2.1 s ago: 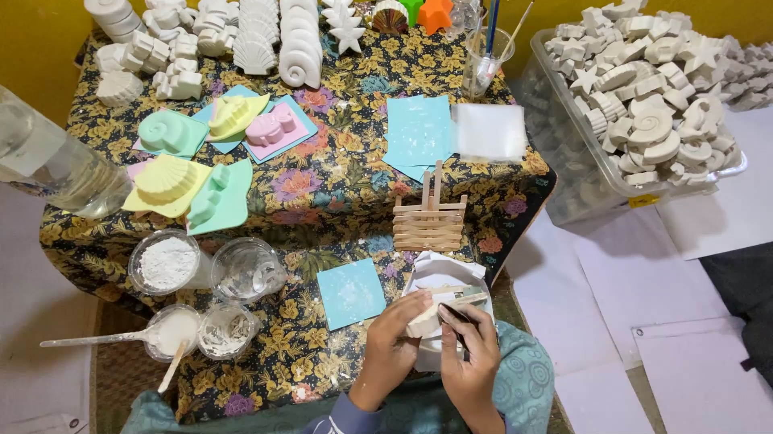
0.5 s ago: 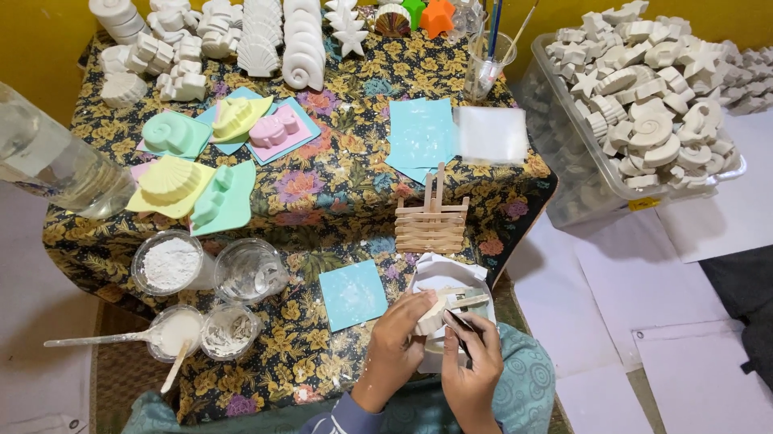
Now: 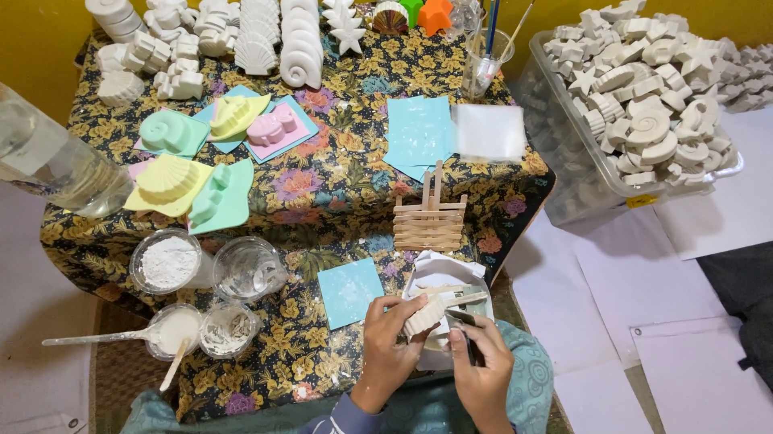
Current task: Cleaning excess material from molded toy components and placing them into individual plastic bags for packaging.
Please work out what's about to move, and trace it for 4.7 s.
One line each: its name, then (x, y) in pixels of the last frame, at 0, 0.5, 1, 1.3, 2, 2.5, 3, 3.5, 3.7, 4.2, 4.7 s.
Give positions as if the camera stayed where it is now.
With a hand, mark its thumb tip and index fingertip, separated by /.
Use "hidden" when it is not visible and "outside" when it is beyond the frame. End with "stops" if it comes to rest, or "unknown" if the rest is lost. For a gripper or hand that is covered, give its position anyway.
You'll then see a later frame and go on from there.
white plaster scallop shell: (423, 318) (420, 317) (417, 315) (424, 315) (426, 321) (429, 323) (434, 326) (428, 321) (434, 330) (429, 319) (426, 319)
dark metal scraping blade: (464, 323) (452, 328) (448, 326) (461, 325) (455, 325) (460, 320) (462, 332) (459, 335) (466, 327) (456, 341) (452, 324)
left hand: (434, 323)/(423, 297) (416, 325)/(422, 302) (408, 328)/(420, 299) (428, 325)/(424, 300) (416, 334)/(430, 304) (424, 335)/(433, 307) (429, 329)/(439, 307) (417, 328)/(434, 304) (429, 336)/(443, 313) (427, 326)/(431, 297) (426, 320)/(434, 295)
right hand: (453, 332)/(447, 334) (441, 331)/(440, 316) (440, 330)/(440, 320) (452, 326)/(451, 317) (446, 326)/(442, 318) (452, 320)/(452, 312) (453, 334)/(451, 324) (448, 336)/(447, 324) (457, 328)/(454, 322) (448, 343)/(446, 330) (445, 327)/(442, 319)

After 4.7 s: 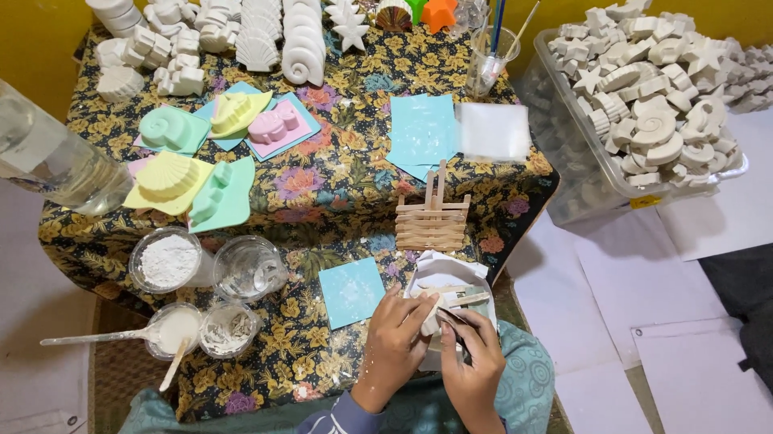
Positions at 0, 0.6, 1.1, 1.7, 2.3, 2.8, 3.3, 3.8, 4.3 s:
white plaster scallop shell: (429, 318) (427, 317) (428, 318) (431, 322) (430, 315) (416, 308) (433, 319) (436, 325) (399, 311)
dark metal scraping blade: (454, 323) (465, 324) (458, 336) (460, 323) (459, 332) (463, 290) (450, 290) (450, 290) (454, 305)
left hand: (428, 319)/(436, 294) (435, 325)/(429, 301) (422, 325)/(435, 296) (427, 330)/(442, 301) (419, 326)/(435, 297) (427, 311)/(423, 297) (415, 293)/(430, 299) (399, 278)/(418, 289) (395, 302)/(413, 286)
right hand: (447, 326)/(444, 317) (456, 322)/(454, 311) (449, 337)/(448, 326) (452, 322)/(450, 318) (451, 333)/(447, 323) (453, 302)/(457, 277) (439, 330)/(441, 305) (448, 336)/(448, 318) (446, 313)/(455, 291)

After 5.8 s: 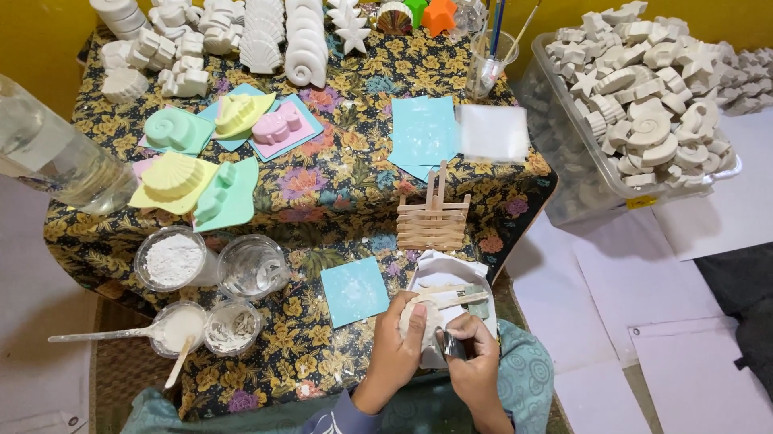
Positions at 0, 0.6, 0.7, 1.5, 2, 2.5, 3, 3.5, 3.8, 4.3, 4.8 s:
dark metal scraping blade: (453, 345) (455, 334) (451, 346) (461, 332) (454, 340) (457, 339) (472, 341) (469, 330) (466, 328) (467, 326) (469, 333)
left hand: (422, 307)/(427, 302) (425, 307)/(429, 305) (421, 302)/(426, 302) (427, 310)/(431, 302) (417, 313)/(426, 305) (426, 317)/(434, 309) (428, 316)/(409, 292) (438, 318)/(437, 308) (439, 318)/(439, 309) (443, 318)/(444, 311) (443, 322)/(443, 319)
right hand: (442, 333)/(459, 344) (446, 321)/(462, 336) (441, 334)/(459, 348) (449, 322)/(471, 333) (434, 330)/(458, 340) (438, 329)/(463, 337) (466, 314)/(459, 300) (457, 321)/(471, 331) (453, 316)/(468, 331) (453, 315)/(471, 328) (453, 321)/(473, 335)

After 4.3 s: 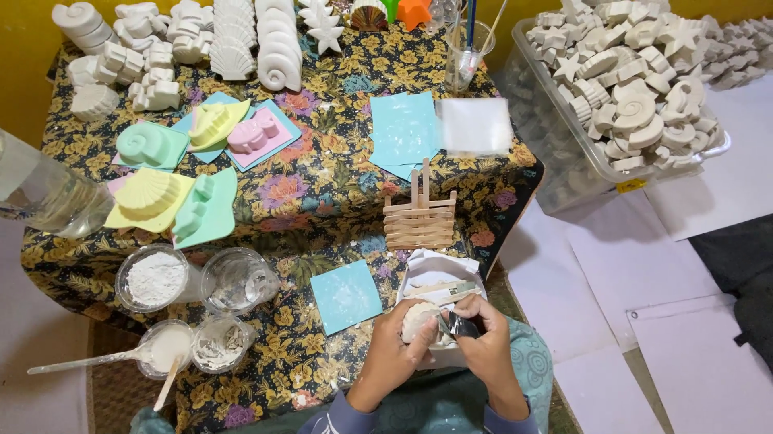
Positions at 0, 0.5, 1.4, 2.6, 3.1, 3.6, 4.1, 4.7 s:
left hand: (434, 320)/(436, 311) (434, 324)/(435, 320) (439, 328)/(425, 295) (427, 317)/(419, 298) (428, 321)/(429, 304) (424, 316)/(427, 297) (432, 320)/(424, 283) (435, 333)/(434, 329)
right hand: (446, 314)/(465, 326) (447, 320)/(466, 333) (446, 310)/(449, 314) (452, 316)/(459, 320) (441, 315)/(462, 327) stops

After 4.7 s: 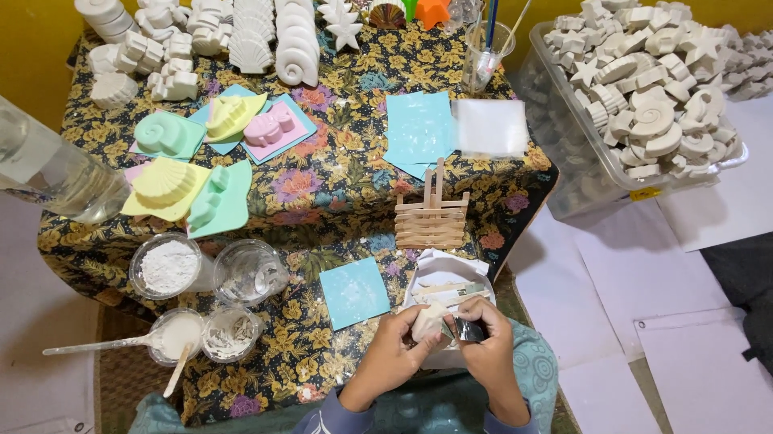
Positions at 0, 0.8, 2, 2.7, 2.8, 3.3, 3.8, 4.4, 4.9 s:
white plaster scallop shell: (430, 323) (427, 327) (416, 317) (417, 319) (415, 318) (416, 325) (421, 322) (417, 324) (413, 323)
dark metal scraping blade: (467, 329) (464, 324) (462, 337) (461, 329) (459, 334) (454, 338) (489, 311) (458, 324) (453, 321)
left hand: (442, 333)/(440, 329) (441, 334)/(447, 330) (424, 312)/(421, 302) (433, 321)/(432, 308) (424, 313)/(430, 303) (425, 317)/(432, 314) (436, 321)/(421, 312) (429, 315)/(432, 309) (426, 317)/(431, 310)
right hand: (446, 315)/(467, 329) (446, 310)/(466, 322) (443, 318)/(457, 333) (442, 315)/(462, 326) (438, 317)/(459, 331) (437, 320)/(457, 336) (475, 299)/(479, 312) (442, 313)/(456, 324) (435, 307)/(454, 321)

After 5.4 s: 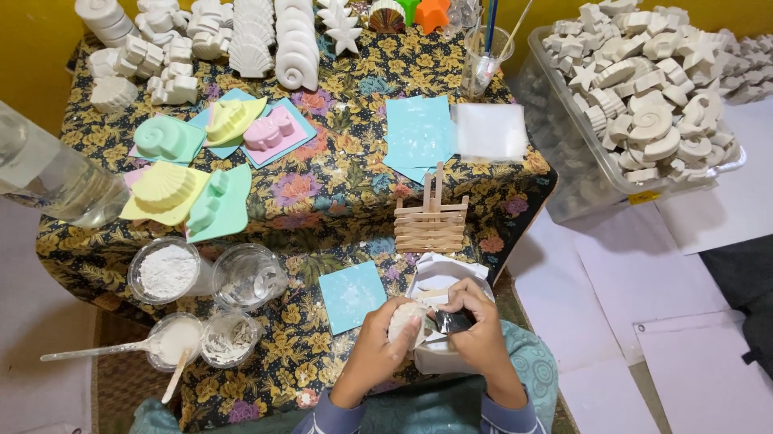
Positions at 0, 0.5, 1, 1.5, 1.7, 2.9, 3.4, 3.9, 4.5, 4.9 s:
white plaster scallop shell: (407, 323) (418, 320) (426, 317) (428, 299) (424, 294) (455, 300) (436, 309) (426, 299) (426, 307) (375, 301)
dark metal scraping blade: (452, 321) (440, 291) (474, 326) stops
left hand: (418, 317)/(422, 311) (438, 333)/(429, 303) (437, 325)/(437, 308) (413, 303)/(433, 295) (402, 303)/(425, 290) (404, 303)/(397, 274) (439, 318)/(440, 303) (410, 298)/(429, 297) (412, 312)/(423, 304) (334, 331)/(333, 314)
right hand: (430, 312)/(449, 319) (433, 328)/(430, 295) (424, 349)/(429, 287) (435, 334)/(443, 308) (425, 375)/(427, 308) (440, 320)/(462, 278) (436, 323)/(437, 289) (437, 340)/(429, 286) (421, 329)/(435, 289) (366, 327)/(375, 282)

